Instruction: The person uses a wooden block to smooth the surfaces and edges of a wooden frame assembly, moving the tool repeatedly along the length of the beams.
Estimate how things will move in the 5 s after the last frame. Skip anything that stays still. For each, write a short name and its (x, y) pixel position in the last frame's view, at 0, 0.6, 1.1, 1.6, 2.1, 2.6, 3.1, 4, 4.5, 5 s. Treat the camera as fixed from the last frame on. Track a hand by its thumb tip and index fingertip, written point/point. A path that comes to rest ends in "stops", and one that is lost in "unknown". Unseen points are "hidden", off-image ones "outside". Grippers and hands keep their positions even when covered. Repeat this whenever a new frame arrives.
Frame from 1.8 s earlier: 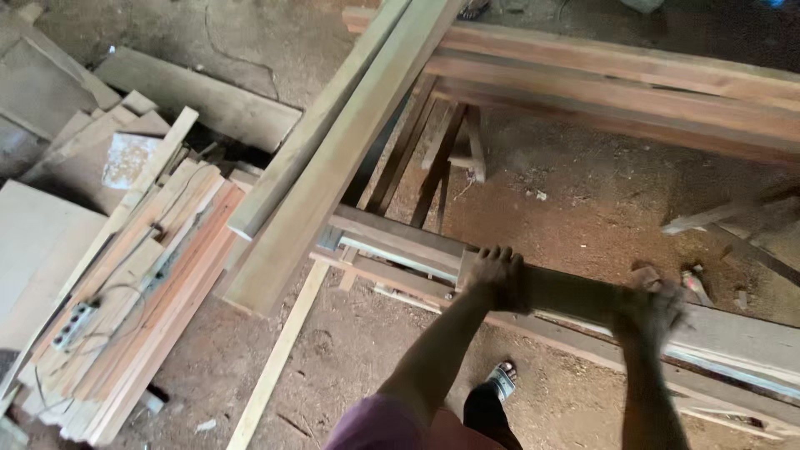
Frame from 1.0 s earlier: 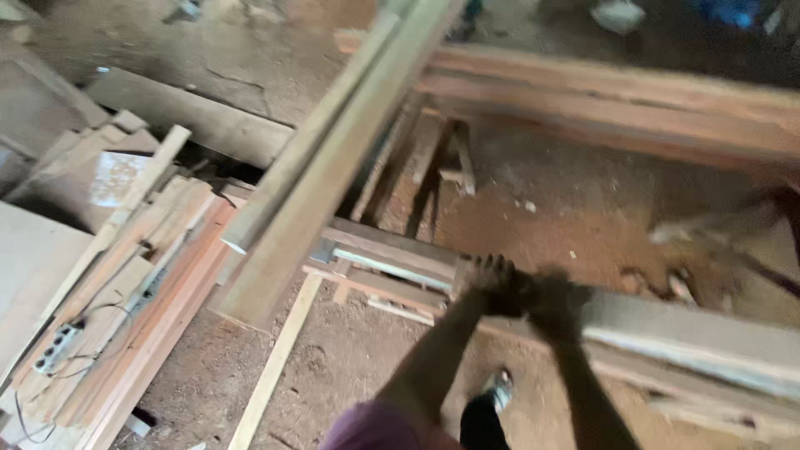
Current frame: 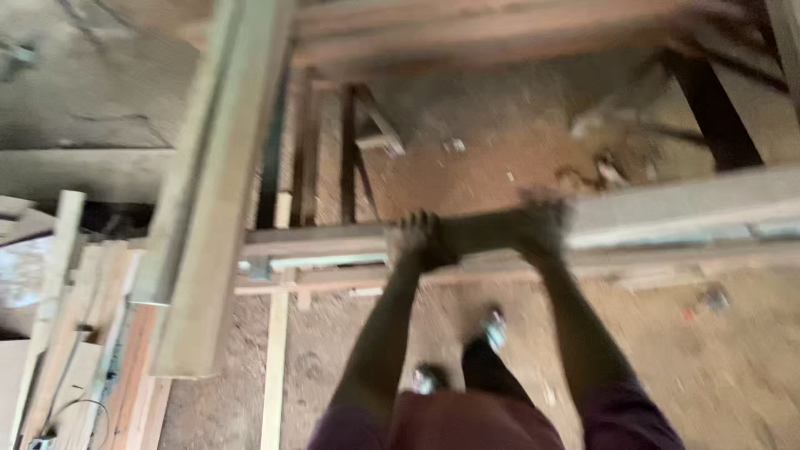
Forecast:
small sanding block: (545, 217) (476, 222) (484, 228) (452, 226) (397, 224) (372, 222) (430, 214) (358, 234) (400, 226) (368, 217)
left hand: (467, 264)/(433, 212) (508, 249)/(488, 193) (497, 244)/(479, 214) (443, 231)/(430, 208) (431, 221)/(403, 214) (423, 211)/(384, 218) (450, 216)/(404, 212) (388, 227)/(358, 216) (415, 217)/(375, 213) (376, 223)/(350, 203)
right hand: (483, 196)/(509, 156) (475, 198)/(487, 160) (488, 214)/(493, 211) (479, 212)/(486, 204) (493, 225)/(465, 199) (492, 248)/(457, 209) (486, 256)/(453, 222) stops

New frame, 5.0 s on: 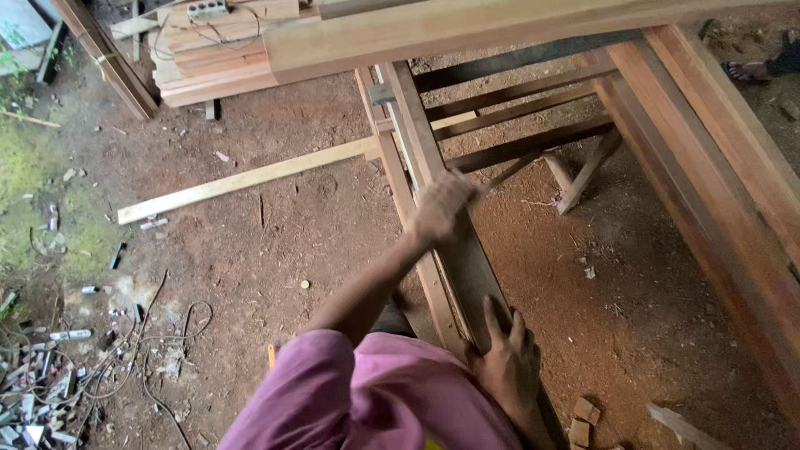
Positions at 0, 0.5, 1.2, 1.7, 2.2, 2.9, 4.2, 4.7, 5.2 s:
small sanding block: (462, 190) (468, 237) (479, 279) (449, 200) (458, 224) (449, 211) (479, 235) (449, 191) (490, 310)
left hand: (460, 201)/(472, 164) (466, 236)/(480, 209) (479, 275)/(490, 241) (469, 229)/(488, 200) (463, 250)/(476, 218) (458, 246)/(473, 213) (460, 196)/(478, 164) (473, 233)/(472, 197) (467, 322)/(481, 302)
right hand: (466, 342)/(492, 294) (460, 347)/(488, 297) (460, 342)/(511, 294) (462, 344)/(506, 293) (468, 334)/(524, 294) (490, 333)/(532, 300) (467, 333)/(506, 293) (485, 331)/(528, 296) (484, 347)/(511, 305)

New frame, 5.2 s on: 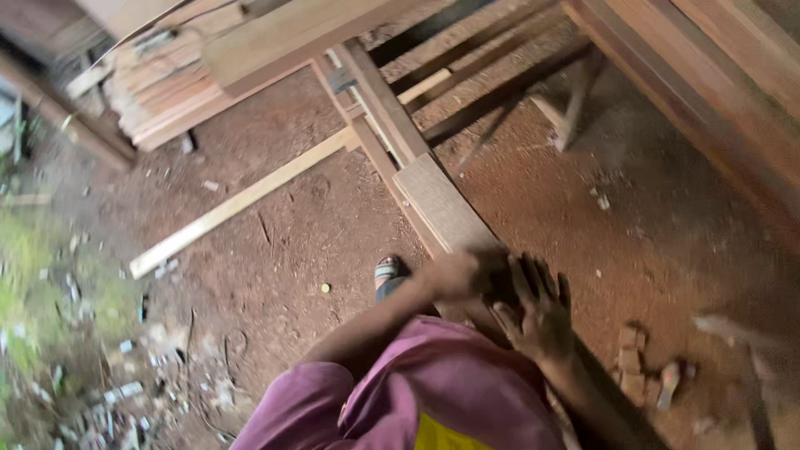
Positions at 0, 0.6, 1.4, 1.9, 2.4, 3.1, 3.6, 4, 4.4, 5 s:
small sanding block: (498, 267) (509, 262) (505, 292) (501, 278) (525, 331) outside outside outside outside outside
left hand: (476, 285)/(487, 261) (484, 207)/(483, 192) (493, 244)/(495, 243) (498, 243)/(489, 238) (500, 262)/(498, 255) (542, 362)/(558, 343) (578, 418)/(595, 400) outside outside outside
right hand: (497, 305)/(515, 258) (467, 247)/(482, 242) (497, 270)/(540, 264) (489, 250)/(532, 241) (517, 317)/(561, 314) outside outside outside outside outside

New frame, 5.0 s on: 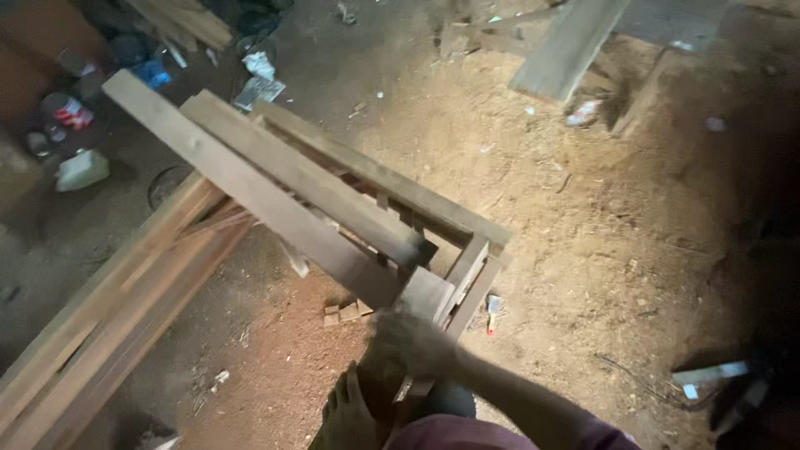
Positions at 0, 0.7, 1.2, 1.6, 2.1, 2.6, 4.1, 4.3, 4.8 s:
small sanding block: (394, 331) (398, 326) (418, 290) (389, 335) (425, 283) (395, 334) (433, 282) (404, 323) (429, 284)
left hand: (396, 399)/(347, 356) (376, 385)/(356, 350) (389, 384)/(359, 349) (382, 382)/(361, 348) (392, 379)/(361, 345) (393, 379)/(361, 346) (399, 382)/(358, 342) (385, 380)/(360, 344) (405, 380)/(357, 343)
right hand: (388, 341)/(379, 310) (387, 358)/(370, 317) (395, 338)/(393, 291) (390, 351)/(377, 307) (388, 336)/(390, 290) (394, 336)/(391, 298) (391, 336)/(403, 300) (396, 357)/(388, 321) (404, 337)/(401, 291)

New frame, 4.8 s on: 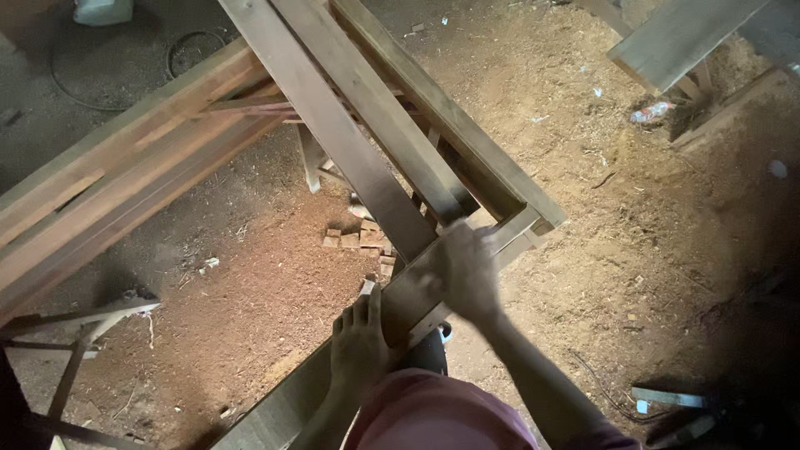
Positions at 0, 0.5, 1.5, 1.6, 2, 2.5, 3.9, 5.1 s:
small sanding block: (465, 247) (420, 292) (473, 247) (474, 242) (484, 245) (472, 238) (450, 284) (498, 235)
long flat wooden plank: (338, 363) (338, 363) (314, 372) (317, 371) (339, 382) (331, 378) (334, 384) (313, 382)
left hand: (410, 334)/(371, 284) (398, 328)/(374, 284) (356, 397)/(315, 330) (345, 408)/(306, 341) (334, 421)/(316, 350) (331, 405)/(323, 344) (372, 407)/(360, 340) (383, 362)/(382, 313)
right hand: (420, 292)/(433, 246) (404, 315)/(407, 265) (460, 259)/(475, 225) (464, 254)/(472, 225) (480, 257)/(481, 228) (469, 242)/(472, 221) (417, 340)/(423, 283) (440, 306)/(455, 254)

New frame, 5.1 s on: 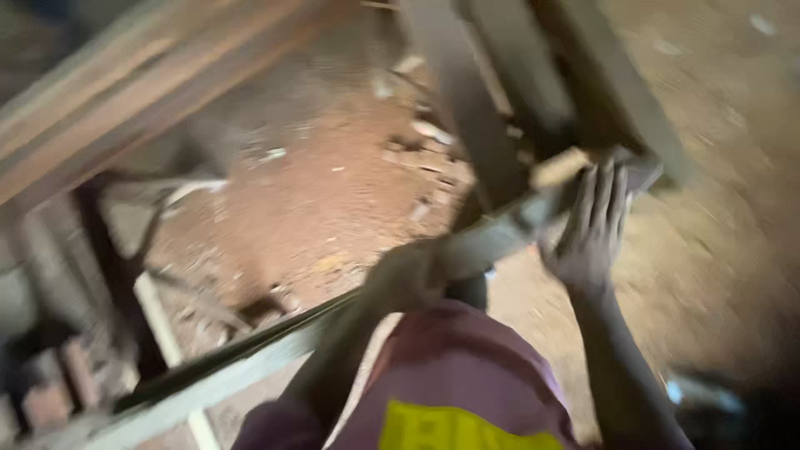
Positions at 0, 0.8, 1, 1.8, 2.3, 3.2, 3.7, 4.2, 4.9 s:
small sanding block: (619, 177) (495, 192) (625, 146) (588, 150) (515, 192) (586, 192) (596, 168) (536, 181) (462, 198)
long flat wooden plank: (381, 294) (353, 288) (363, 281) (343, 288) (324, 302) (344, 312) (351, 300) (341, 285) (348, 281)
left hand: (441, 287)/(450, 237) (439, 272)/(437, 216) (442, 272)/(435, 216) (408, 288)/(382, 230) (380, 311)/(372, 246) (378, 312)/(364, 272) (383, 299)/(365, 262) (375, 284)/(351, 246) (375, 285)/(353, 245)
right hand: (516, 245)/(554, 190) (481, 261)/(491, 194) (514, 218)/(560, 158) (496, 206)/(550, 149) (460, 247)/(506, 190) (546, 231)/(551, 185) (532, 189)/(550, 167) (524, 151)/(533, 131) (436, 221)/(433, 202)

